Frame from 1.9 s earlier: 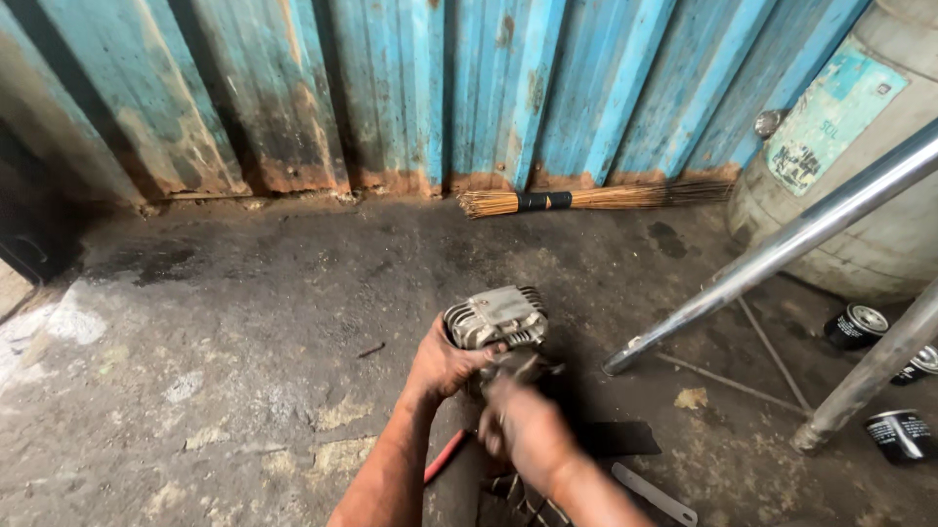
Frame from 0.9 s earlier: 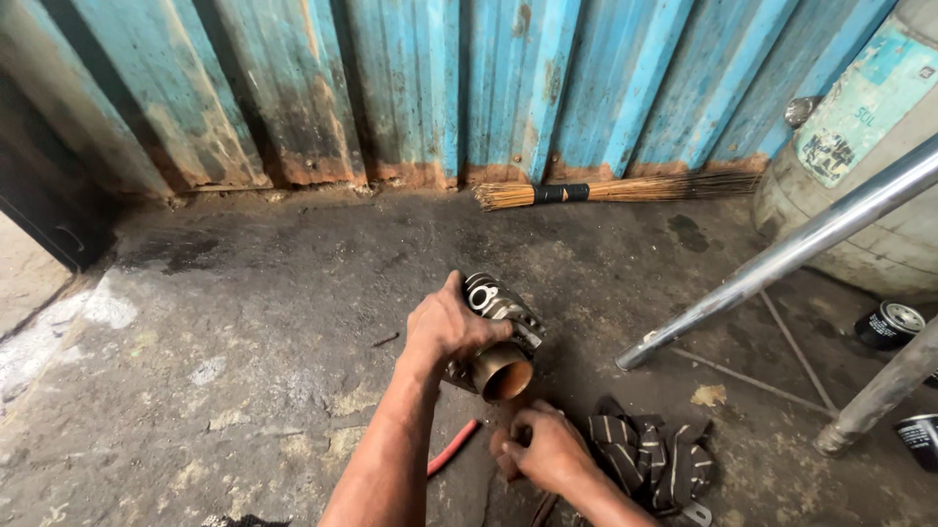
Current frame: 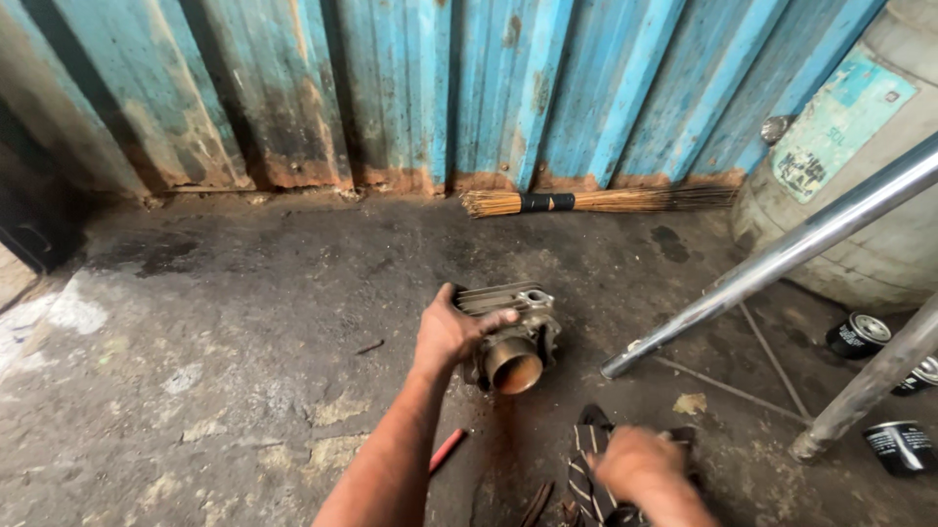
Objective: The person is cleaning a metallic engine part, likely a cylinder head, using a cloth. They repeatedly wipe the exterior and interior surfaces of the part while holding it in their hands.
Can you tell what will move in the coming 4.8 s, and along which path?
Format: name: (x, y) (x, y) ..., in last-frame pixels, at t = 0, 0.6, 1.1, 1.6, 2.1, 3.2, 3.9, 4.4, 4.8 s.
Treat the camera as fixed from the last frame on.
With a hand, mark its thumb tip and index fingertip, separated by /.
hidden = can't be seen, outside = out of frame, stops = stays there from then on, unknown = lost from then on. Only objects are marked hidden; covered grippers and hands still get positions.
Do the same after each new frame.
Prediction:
dark striped cloth: (619, 468) (579, 430) stops
small brown sandpaper piece: (566, 426) (590, 446) (515, 384) hidden hidden hidden hidden hidden hidden
left hand: (513, 316)/(457, 289) (502, 318)/(456, 287) (499, 329)/(455, 297) (503, 334)/(465, 311) (505, 333)/(467, 312) (507, 336)/(466, 322) (505, 333)/(463, 320) (507, 331)/(468, 316) (505, 327)/(465, 311)
right hand: (599, 453)/(623, 441) (598, 441)/(587, 446) (532, 477)/(516, 396) (515, 458)/(513, 385) (493, 492)/(516, 398) (524, 475)/(528, 403) (519, 461)/(527, 387) (475, 467)/(510, 387) (534, 487)/(529, 398)

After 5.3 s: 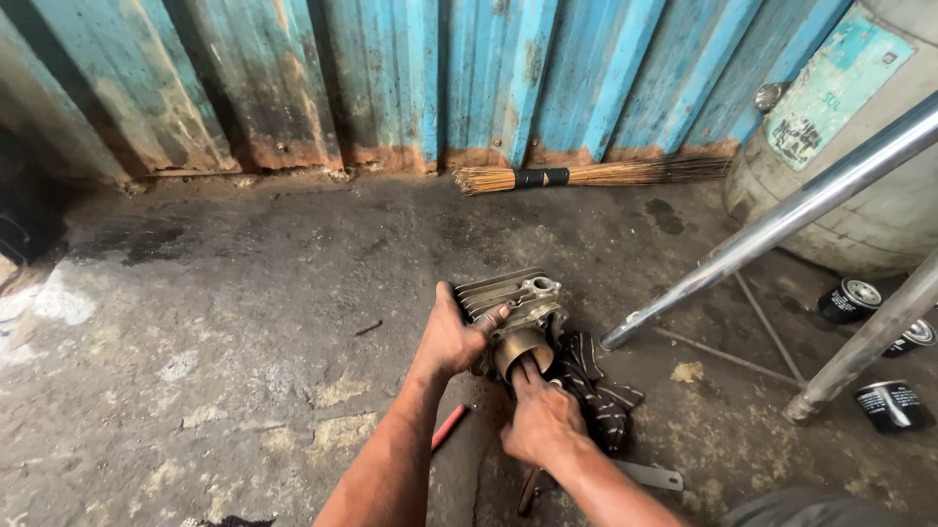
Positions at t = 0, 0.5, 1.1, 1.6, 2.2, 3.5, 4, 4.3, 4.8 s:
right hand: (509, 435)/(523, 362) (504, 433)/(520, 368) (548, 464)/(540, 375) (542, 447)/(531, 367) (499, 420)/(524, 375) (488, 416)/(510, 362) (505, 425)/(514, 364) (507, 418)/(510, 369) (506, 440)/(512, 371)

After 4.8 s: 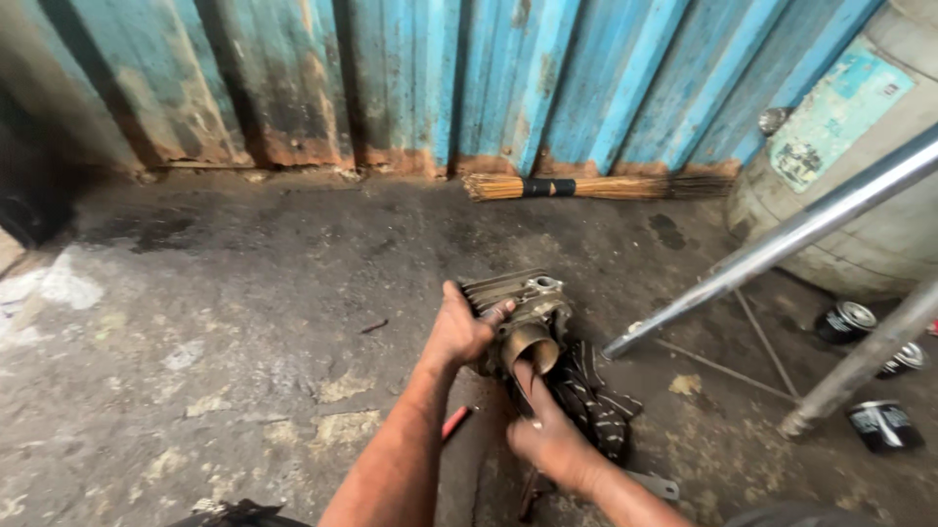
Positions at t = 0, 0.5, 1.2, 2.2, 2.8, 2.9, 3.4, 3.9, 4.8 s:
right hand: (511, 434)/(518, 368) (568, 440)/(548, 379) (525, 411)/(533, 357) (576, 421)/(552, 358) (565, 428)/(548, 365) (541, 406)/(536, 374) (529, 430)/(532, 370) (561, 455)/(548, 378) (547, 424)/(536, 357)

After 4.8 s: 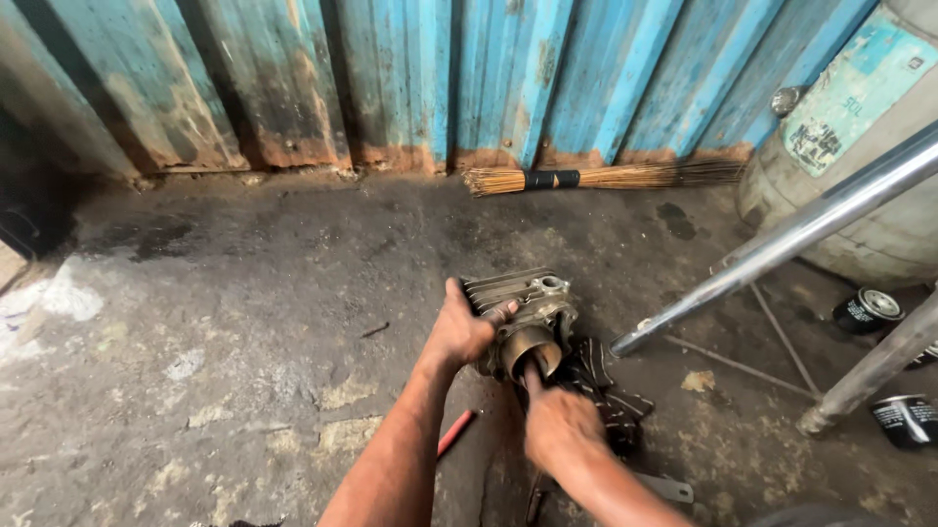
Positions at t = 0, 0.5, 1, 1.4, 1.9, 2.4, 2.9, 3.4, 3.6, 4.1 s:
right hand: (552, 434)/(538, 364) (546, 396)/(545, 354) (555, 439)/(539, 371) (563, 433)/(540, 372) (568, 430)/(541, 375) (551, 403)/(536, 372) (521, 434)/(529, 380) (531, 460)/(536, 376) (515, 428)/(532, 368) (531, 435)/(539, 373)

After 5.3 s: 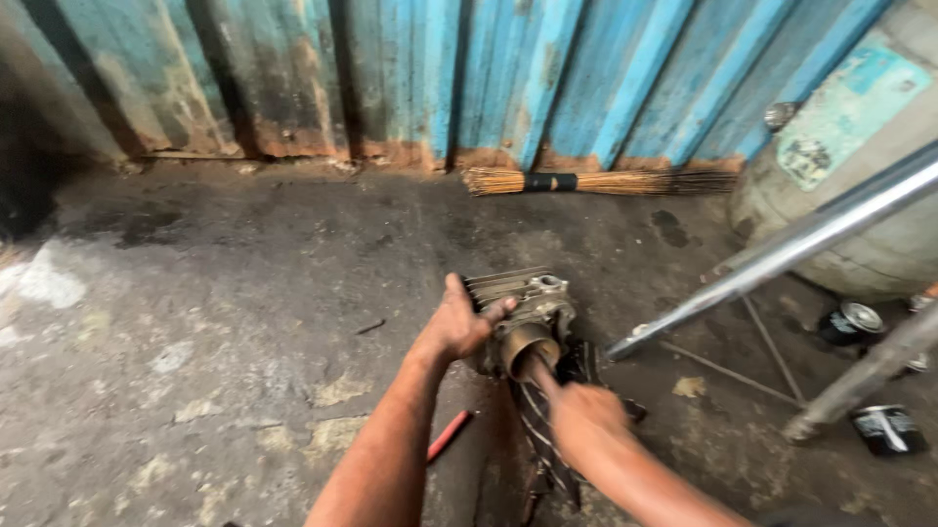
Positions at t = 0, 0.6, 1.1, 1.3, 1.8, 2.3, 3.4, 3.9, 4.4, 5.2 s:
finned metal engine cylinder: (519, 318) (520, 313) (520, 316) (520, 317) (517, 316) (517, 310) (528, 319) (512, 324) (486, 312) (495, 326)
small brown sandpaper piece: hidden hidden hidden hidden hidden hidden hidden (528, 386) (508, 371) hidden
left hand: (514, 303)/(464, 289) (515, 300)/(467, 287) (515, 303)/(467, 290) (513, 302)/(466, 289) (513, 301)/(463, 288) (510, 292)/(461, 283) (520, 309)/(463, 290) (545, 315)/(465, 265) (480, 311)/(442, 286) (493, 331)/(474, 304)
right hand: (574, 421)/(558, 377) (542, 418)/(531, 357) (571, 422)/(541, 371) (547, 417)/(532, 372) (553, 394)/(536, 361) (543, 441)/(541, 358) (538, 429)/(551, 368) (517, 375)/(527, 375) (508, 425)/(515, 363) (512, 434)/(514, 380)

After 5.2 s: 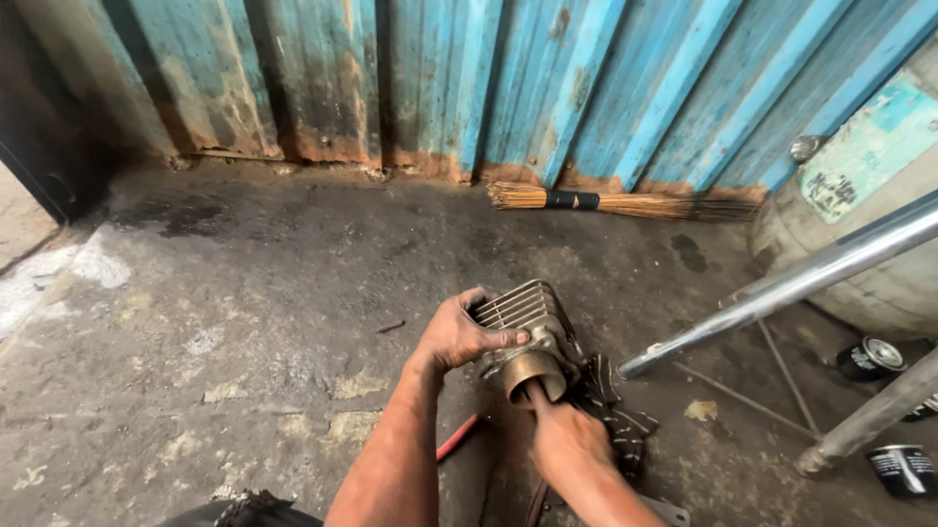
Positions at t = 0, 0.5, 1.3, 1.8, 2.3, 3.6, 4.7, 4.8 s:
dark striped cloth: (613, 416) (613, 416) (613, 416) (613, 416) (613, 416) (613, 416) (540, 390) (528, 394)
left hand: (524, 341)/(505, 313) (526, 337)/(500, 299) (527, 339)/(510, 306) (521, 327)/(503, 301) (512, 322)/(497, 302) (544, 342)/(523, 313) (526, 326)/(477, 292) (528, 328)/(501, 300)
right hand: (533, 444)/(538, 391) (536, 447)/(544, 392) (543, 459)/(548, 391) (554, 446)/(563, 368) (577, 426)/(560, 347) (538, 412)/(552, 407) (560, 423)/(550, 380) (535, 409)/(551, 364)

